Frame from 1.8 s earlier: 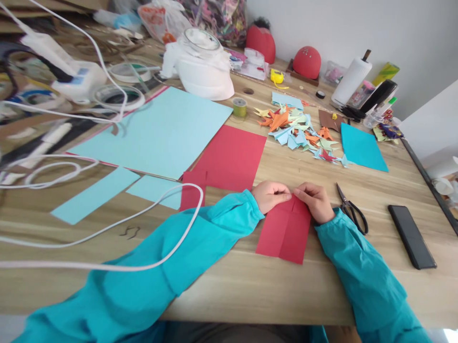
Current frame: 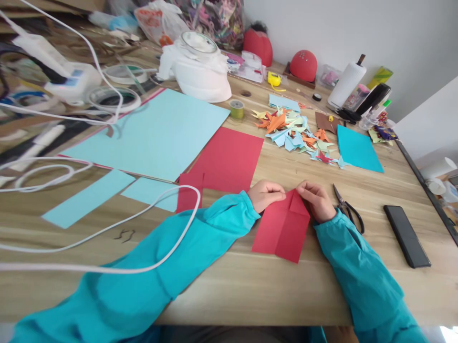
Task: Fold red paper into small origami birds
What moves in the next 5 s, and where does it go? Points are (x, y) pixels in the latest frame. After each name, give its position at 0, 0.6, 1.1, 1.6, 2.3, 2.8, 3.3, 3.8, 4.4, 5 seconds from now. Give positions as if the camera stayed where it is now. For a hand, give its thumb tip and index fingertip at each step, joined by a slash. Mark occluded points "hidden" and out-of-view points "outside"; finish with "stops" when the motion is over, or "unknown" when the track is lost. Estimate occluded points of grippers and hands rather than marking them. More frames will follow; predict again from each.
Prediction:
creased red origami paper: (283, 226) (280, 239) (279, 221) (287, 235) (285, 233) (299, 216) (286, 223) (284, 215) (283, 216) (278, 217)
left hand: (287, 196)/(283, 203) (288, 199)/(285, 205) (280, 181)/(277, 186) (290, 194)/(287, 200) (287, 198)/(284, 206) (280, 195)/(277, 201) (290, 193)/(282, 199) (278, 185)/(283, 182) (282, 195)/(286, 191) (281, 192)/(284, 187)
right hand: (298, 189)/(299, 194) (288, 203)/(290, 208) (298, 200)/(300, 204) (290, 196)/(292, 201) (291, 194)/(294, 199) (310, 182)/(313, 185) (302, 182)/(302, 191) (290, 194)/(291, 198) (295, 196)/(295, 198) (289, 205)/(282, 199)

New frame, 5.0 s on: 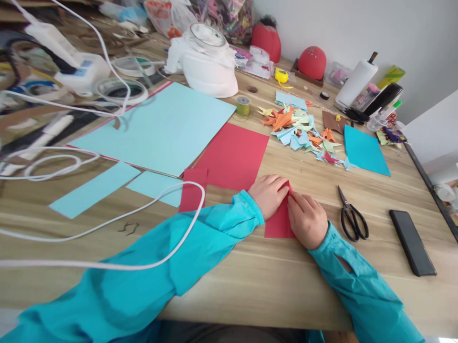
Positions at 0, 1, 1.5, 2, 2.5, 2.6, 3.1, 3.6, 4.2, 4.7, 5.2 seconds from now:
right hand: (293, 206)/(285, 198) (288, 216)/(287, 196) (288, 220)/(289, 197) stops

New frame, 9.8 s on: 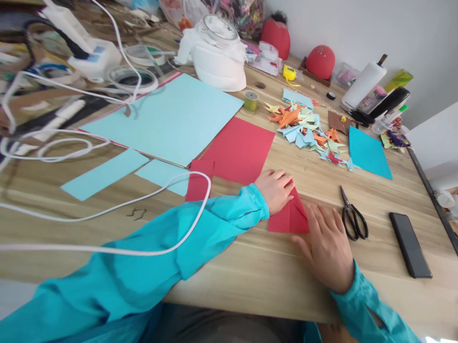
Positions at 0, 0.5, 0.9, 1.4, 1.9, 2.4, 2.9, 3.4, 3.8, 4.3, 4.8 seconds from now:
right hand: (293, 234)/(304, 206) (282, 210)/(291, 186) (279, 217)/(291, 189) (280, 225)/(292, 197) (279, 224)/(292, 196) (279, 227)/(292, 199) (286, 213)/(292, 189) (286, 202)/(291, 180) (283, 198)/(288, 174) (286, 222)/(292, 192) (302, 236)/(303, 226)

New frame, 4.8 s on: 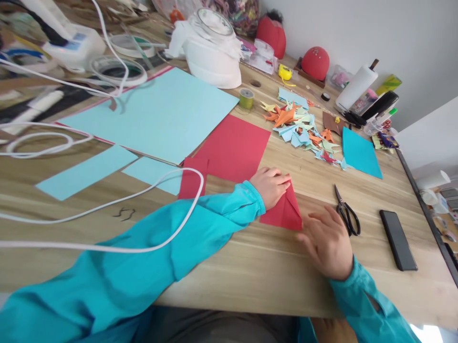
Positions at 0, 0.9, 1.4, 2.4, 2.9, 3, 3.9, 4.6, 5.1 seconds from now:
left hand: (286, 189)/(289, 185) (280, 186)/(276, 184) (289, 196)/(290, 194) stops
right hand: (298, 234)/(298, 224) (292, 193)/(284, 186) (294, 187)/(288, 183) (295, 187)/(293, 178) (294, 187)/(293, 177) (294, 188)/(293, 177) (294, 187)/(293, 177) (294, 187)/(291, 175) (294, 186)/(294, 172)

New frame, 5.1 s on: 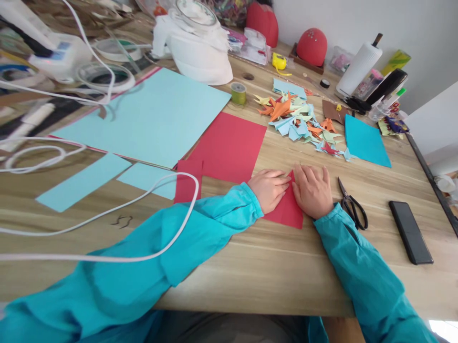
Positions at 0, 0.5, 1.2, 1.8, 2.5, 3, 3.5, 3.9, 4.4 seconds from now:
creased red origami paper: (288, 209) (287, 209) (287, 209) (288, 209) (288, 206) (287, 203) (284, 204) (283, 199) (285, 203)
left hand: (286, 191)/(291, 187) (286, 191)/(289, 188) (286, 190)/(288, 187) (288, 190)/(288, 186) (287, 191)/(289, 186) (277, 209)/(280, 202) (263, 220)/(269, 214) (265, 186)/(263, 191) (282, 192)/(282, 184)

